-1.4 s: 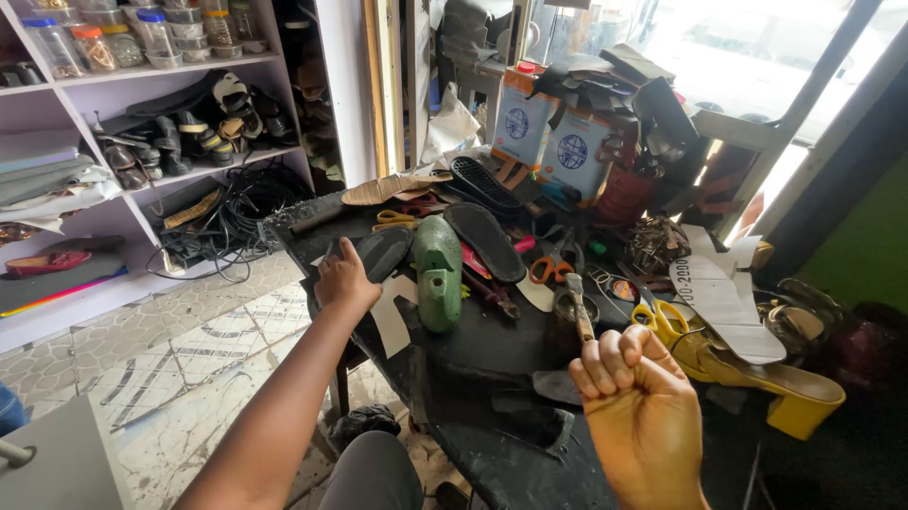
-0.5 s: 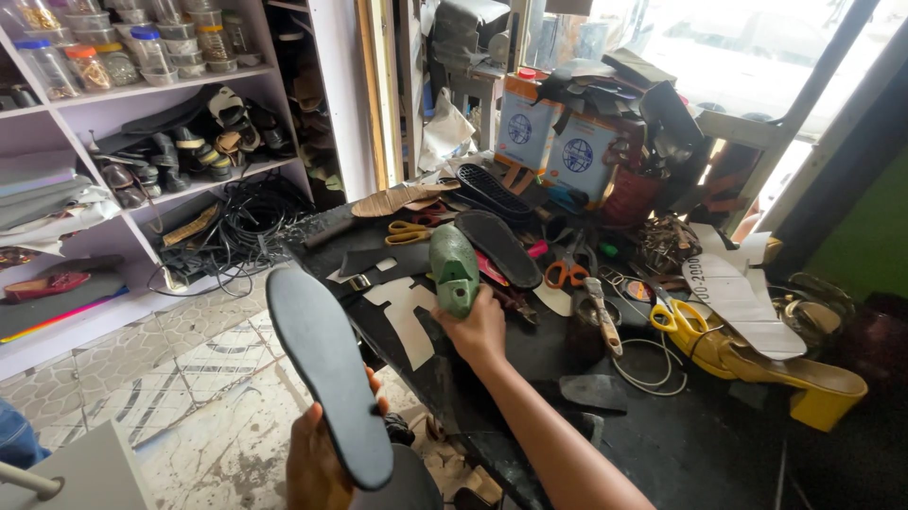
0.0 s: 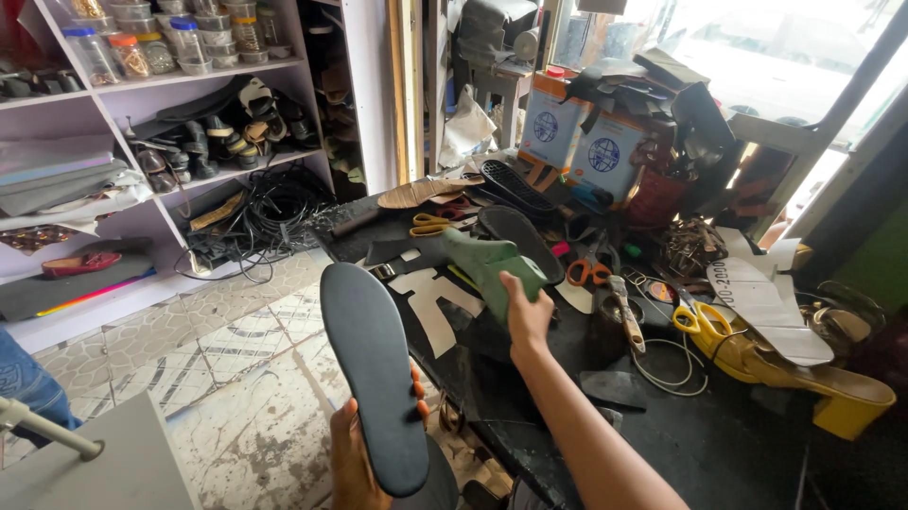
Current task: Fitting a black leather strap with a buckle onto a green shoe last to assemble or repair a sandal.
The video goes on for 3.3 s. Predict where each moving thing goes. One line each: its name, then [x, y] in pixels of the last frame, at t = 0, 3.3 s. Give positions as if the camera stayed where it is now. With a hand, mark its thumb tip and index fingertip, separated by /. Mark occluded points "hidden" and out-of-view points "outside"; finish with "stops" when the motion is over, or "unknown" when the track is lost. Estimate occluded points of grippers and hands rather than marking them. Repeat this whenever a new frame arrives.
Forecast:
black sandal sole: [375, 374] [467, 486]
green shoe last: [494, 269] [511, 482]
left hand: [352, 393]/[396, 365] [450, 446]/[536, 431]
right hand: [507, 274]/[506, 277] outside

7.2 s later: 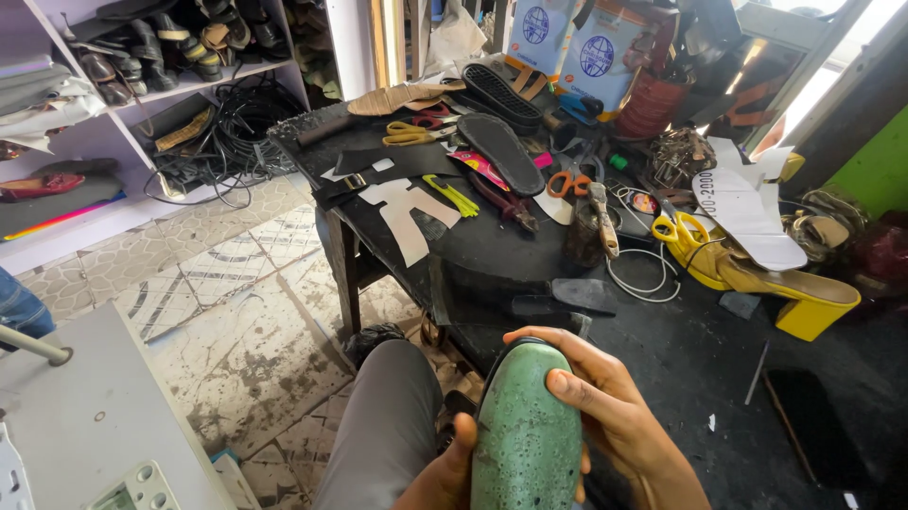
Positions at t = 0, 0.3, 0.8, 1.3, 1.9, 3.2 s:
black sandal sole: [490, 385] [491, 386] [481, 411] [481, 397] [486, 382] [409, 353]
green shoe last: [528, 439] [529, 438] [525, 448] [522, 445] [527, 446] [453, 422]
left hand: [455, 408]/[562, 416] [464, 406]/[561, 413] [449, 417]/[553, 418] [448, 418]/[553, 427] [459, 414]/[568, 426] [390, 417]/[488, 383]
right hand: [554, 376]/[512, 343] [555, 372]/[513, 340] [553, 380]/[515, 356] [541, 357]/[506, 337] [582, 335]/[516, 332] [442, 319]/[463, 291]

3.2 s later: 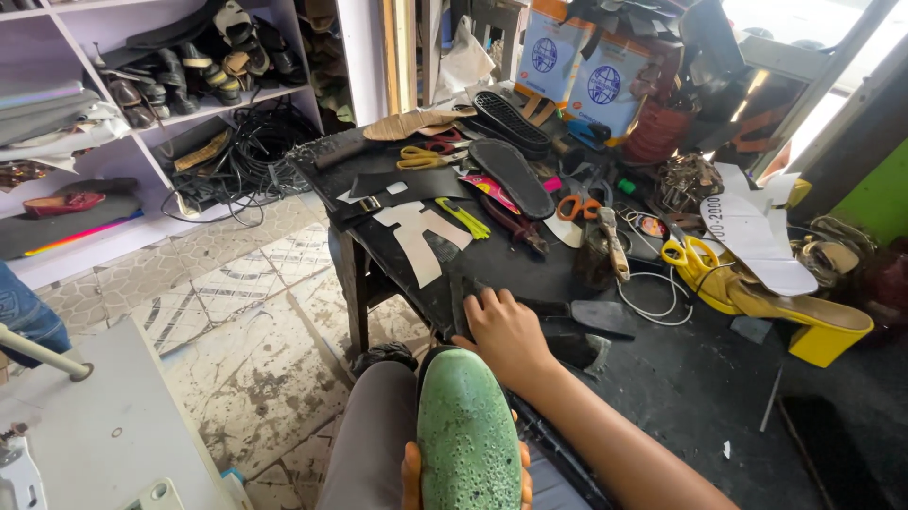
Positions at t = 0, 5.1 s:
black leather strap with buckle: [518, 320] [512, 488]
right hand: [456, 341]/[477, 313] [575, 492]/[561, 458]

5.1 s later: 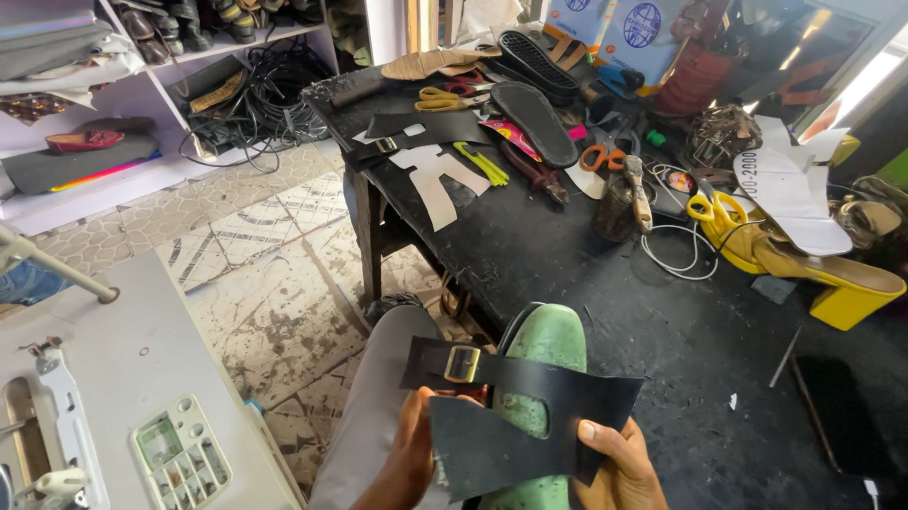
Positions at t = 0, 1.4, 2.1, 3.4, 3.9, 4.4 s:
black sandal sole: hidden [486, 427] [457, 475] hidden hidden hidden
green shoe last: hidden [538, 438] [519, 418] hidden hidden [514, 405]
black leather strap with buckle: [525, 418] [526, 375] [518, 403] [499, 404] [498, 406] [593, 406]
right hand: [586, 425]/[574, 395] [588, 425]/[572, 420] [571, 411]/[569, 389] [550, 417]/[558, 394] [550, 420]/[554, 396] [665, 400]/[654, 348]

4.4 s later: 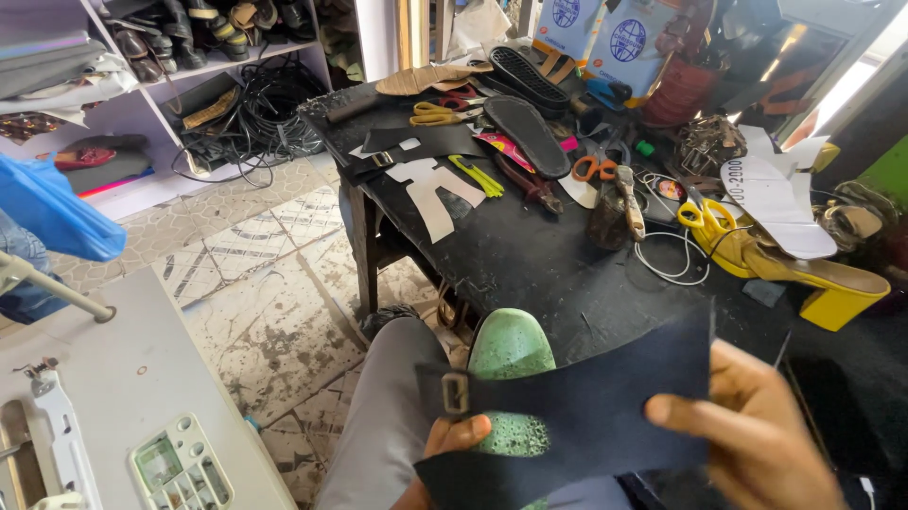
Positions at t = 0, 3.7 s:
black leather strap with buckle: [589, 418] [474, 441]
right hand: [660, 410]/[647, 358] [519, 419]/[583, 377]

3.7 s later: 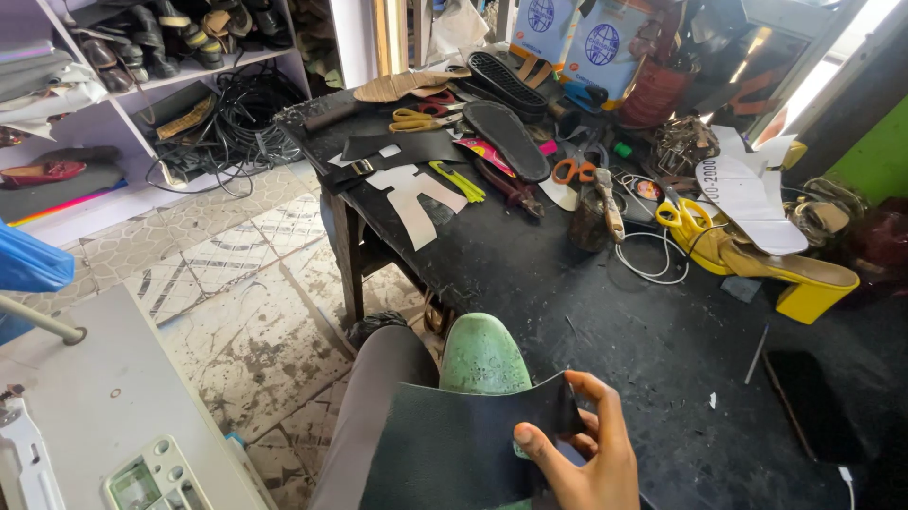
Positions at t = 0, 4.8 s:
black leather strap with buckle: [468, 446] [540, 451]
right hand: [513, 421]/[574, 377] [535, 416]/[545, 378]

